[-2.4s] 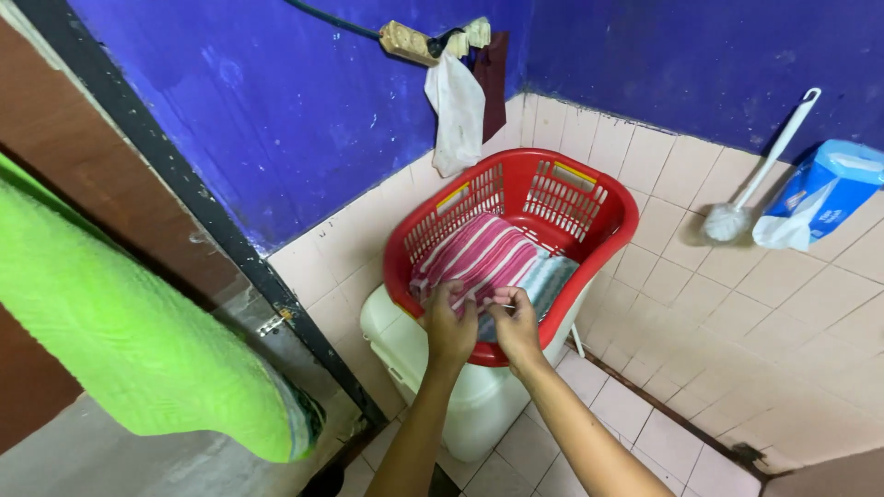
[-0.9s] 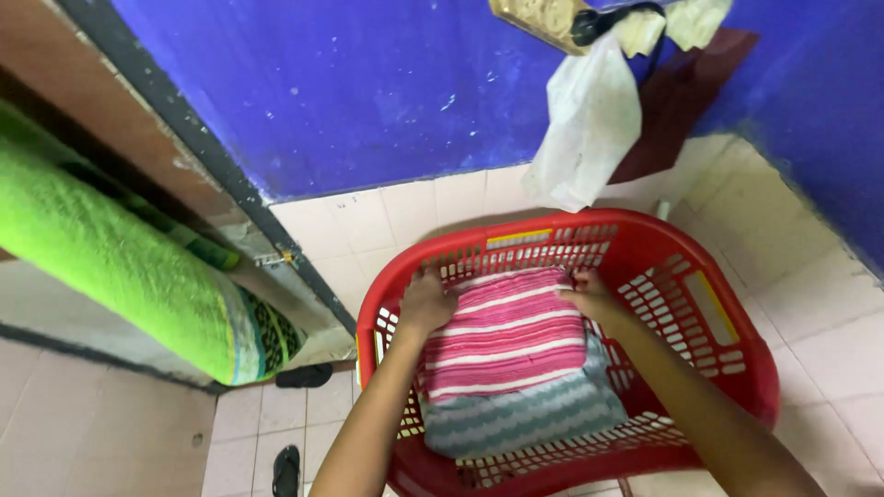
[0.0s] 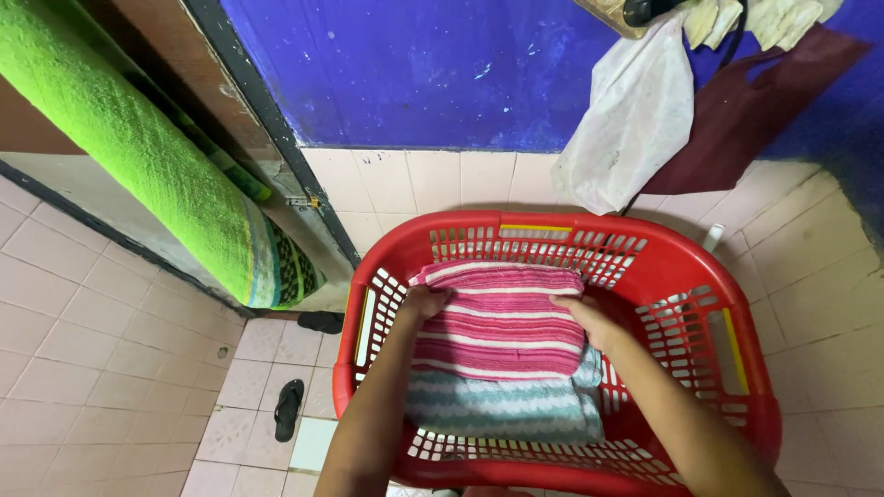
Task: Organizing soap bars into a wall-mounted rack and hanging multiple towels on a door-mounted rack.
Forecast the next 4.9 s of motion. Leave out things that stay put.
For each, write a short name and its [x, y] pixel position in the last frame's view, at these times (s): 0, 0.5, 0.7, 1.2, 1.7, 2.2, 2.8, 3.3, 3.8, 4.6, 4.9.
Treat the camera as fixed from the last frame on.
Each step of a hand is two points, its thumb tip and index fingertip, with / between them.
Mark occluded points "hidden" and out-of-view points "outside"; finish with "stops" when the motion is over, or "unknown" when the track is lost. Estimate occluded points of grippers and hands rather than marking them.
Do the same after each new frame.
pink and white striped towel: [497, 320] [501, 322] [503, 322] [508, 316] [515, 301] [528, 299] [511, 374] [513, 333] [503, 299] [308, 285] [257, 284]
left hand: [468, 292]/[438, 299] [462, 292]/[438, 293] [468, 285]/[445, 290] [446, 268]/[429, 279] [450, 265]/[434, 284] [435, 248]/[421, 263] [452, 355]/[417, 342] [438, 330]/[427, 310] [383, 311]/[389, 297] [70, 288]/[87, 257] [32, 294]/[39, 266]
right hand: [543, 299]/[557, 301] [540, 302]/[559, 305] [547, 301]/[557, 307] [557, 289]/[565, 299] [581, 278]/[587, 287] [600, 260]/[596, 274] [567, 341]/[578, 378] [582, 318]/[577, 328] [588, 301]/[579, 310] [373, 310]/[370, 299] [282, 305]/[299, 269]

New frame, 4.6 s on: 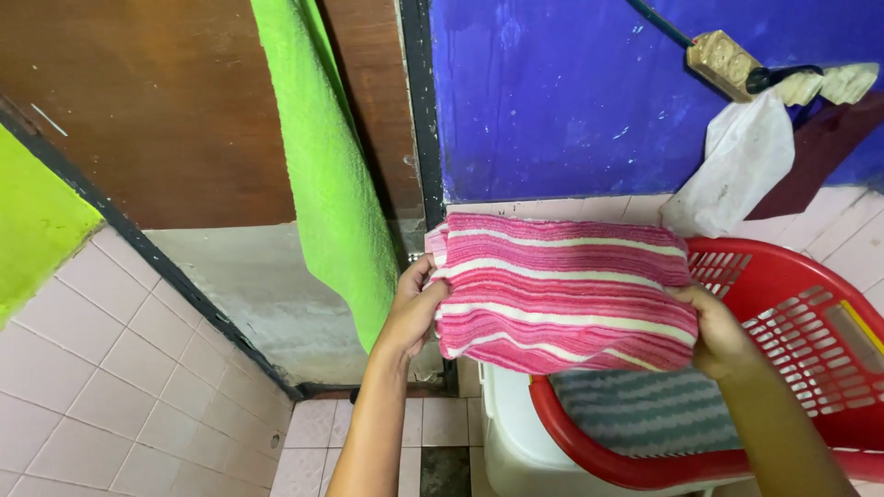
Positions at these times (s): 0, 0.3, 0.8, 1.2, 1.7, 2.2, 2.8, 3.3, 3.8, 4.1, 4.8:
pink and white striped towel: [564, 293] [521, 294] [436, 312] [303, 316] [235, 359] [242, 381] [221, 369] [180, 360] [149, 356] [160, 350] [171, 362]
left hand: [448, 289]/[458, 263] [411, 298]/[417, 274] [338, 297]/[344, 306] [212, 295]/[204, 309] [199, 328]/[207, 325] [252, 309]/[247, 320] [216, 289]/[203, 304] [183, 307]/[188, 306] [139, 319]/[149, 327] [150, 304]/[155, 316] [123, 283]/[142, 284]
right hand: [669, 290]/[646, 289] [617, 286]/[599, 266] [515, 290]/[509, 265] [392, 303]/[390, 290] [267, 320]/[263, 304] [282, 343]/[268, 325] [254, 365]/[269, 345] [225, 292]/[236, 282] [187, 289]/[207, 281] [216, 290]/[222, 281] [236, 295]/[241, 290]

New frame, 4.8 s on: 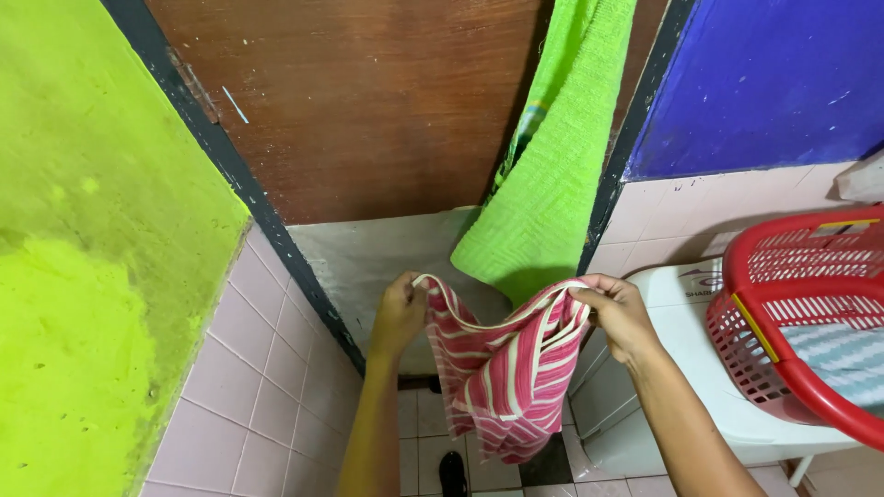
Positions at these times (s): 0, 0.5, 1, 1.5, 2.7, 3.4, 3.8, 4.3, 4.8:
pink and white striped towel: [506, 370] [519, 368] [497, 379] [514, 400] [490, 383] [502, 276] [513, 171] [498, 55] [493, 52]
left hand: [425, 286]/[435, 286] [522, 309]/[529, 301] [470, 295]/[466, 286] [517, 400]/[518, 375] [491, 291]/[488, 272] [497, 163]/[517, 162] outside outside outside
right hand: [565, 292]/[565, 287] [549, 310]/[546, 295] [551, 332]/[541, 328] [506, 300]/[506, 299] [511, 283]/[503, 283] [536, 147]/[527, 140] outside outside outside

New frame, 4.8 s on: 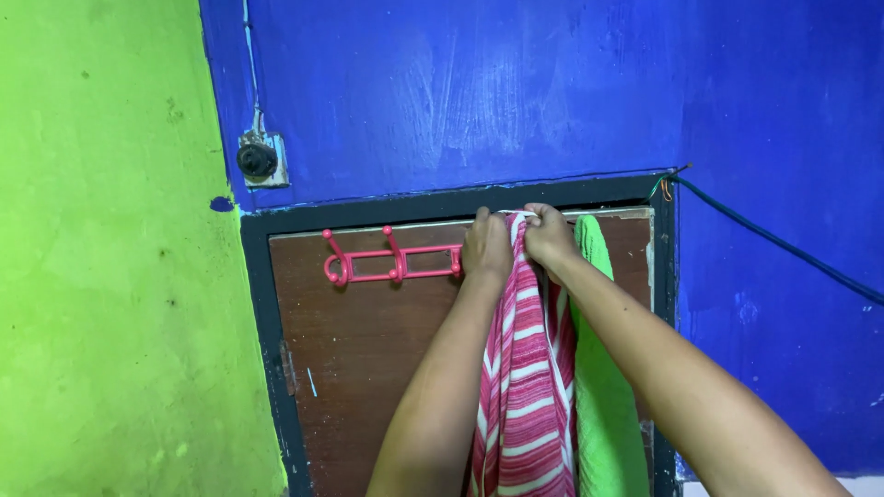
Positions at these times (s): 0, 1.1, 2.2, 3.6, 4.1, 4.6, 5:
pink and white striped towel: [525, 366] [529, 414] [532, 460] outside stops
left hand: [495, 241]/[502, 232] [507, 287]/[506, 276] [501, 441]/[483, 396] outside outside outside outside
right hand: [531, 224]/[524, 211] [523, 277]/[527, 269] [540, 422]/[544, 385] outside outside outside outside

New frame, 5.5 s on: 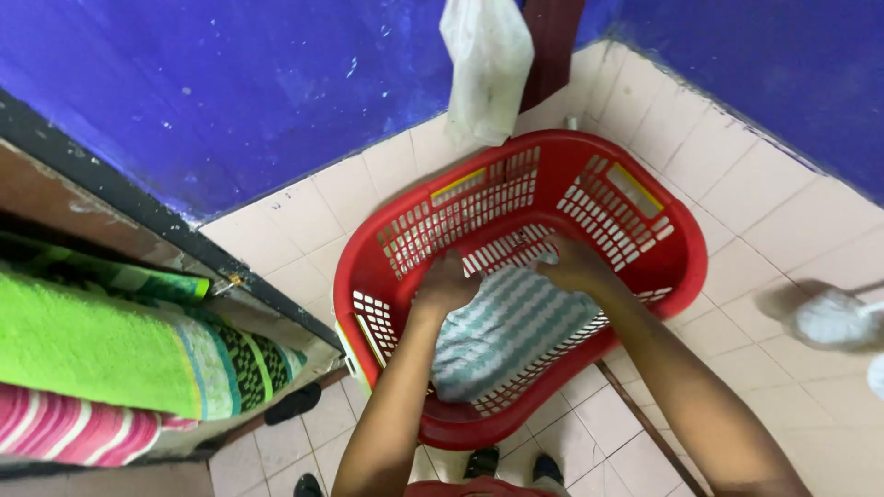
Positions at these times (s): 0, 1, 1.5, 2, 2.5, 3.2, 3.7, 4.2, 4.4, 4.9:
teal and white striped towel: [508, 329] [508, 319] [511, 309] [514, 265] [514, 247] [390, 366] [257, 444] [152, 445] [149, 450] outside
left hand: [483, 276]/[461, 265] [475, 322]/[449, 332] [489, 305]/[468, 313] [467, 290]/[431, 277] [460, 295]/[423, 267] outside/[190, 451] outside outside outside outside
right hand: [532, 267]/[546, 243] [550, 285]/[558, 268] [551, 267]/[553, 272] [579, 221]/[574, 224] [598, 205]/[578, 195] [444, 377]/[429, 344] [239, 494]/[243, 427] [113, 437]/[132, 383] [144, 416]/[142, 393] outside

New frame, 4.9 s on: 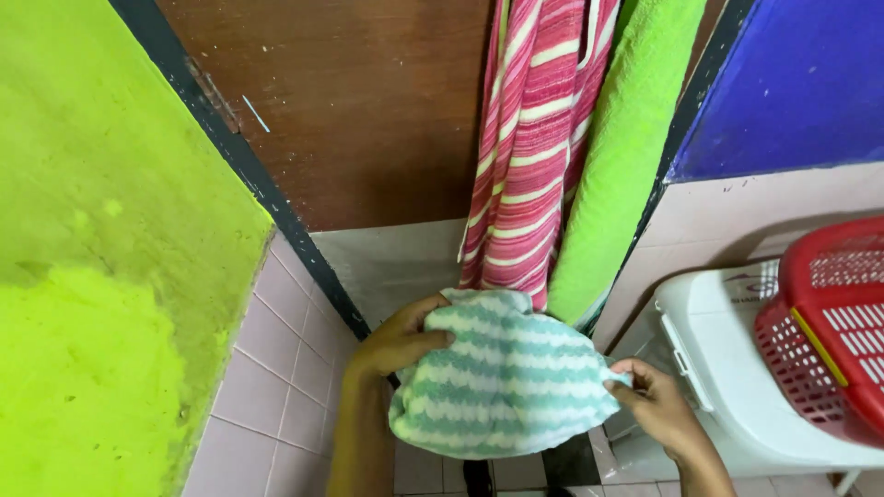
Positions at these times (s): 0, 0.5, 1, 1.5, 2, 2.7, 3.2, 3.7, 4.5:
teal and white striped towel: [500, 376] [441, 409] [459, 419] [443, 453] [431, 448] [444, 455] outside [479, 456] [469, 477]
left hand: [455, 336]/[460, 323] [444, 370]/[457, 359] [442, 411]/[446, 346] [446, 351]/[454, 330] [448, 360]/[441, 340] [440, 367]/[451, 362] [461, 423]/[472, 407] [426, 359]/[438, 358] [436, 356]/[439, 358]
right hand: [608, 383]/[607, 380] [442, 418]/[466, 365] [492, 401]/[485, 375] [505, 417]/[503, 404] [457, 366]/[447, 356] [464, 380]/[467, 385] [477, 390]/[491, 394] [503, 429]/[505, 418] [503, 407]/[488, 393]

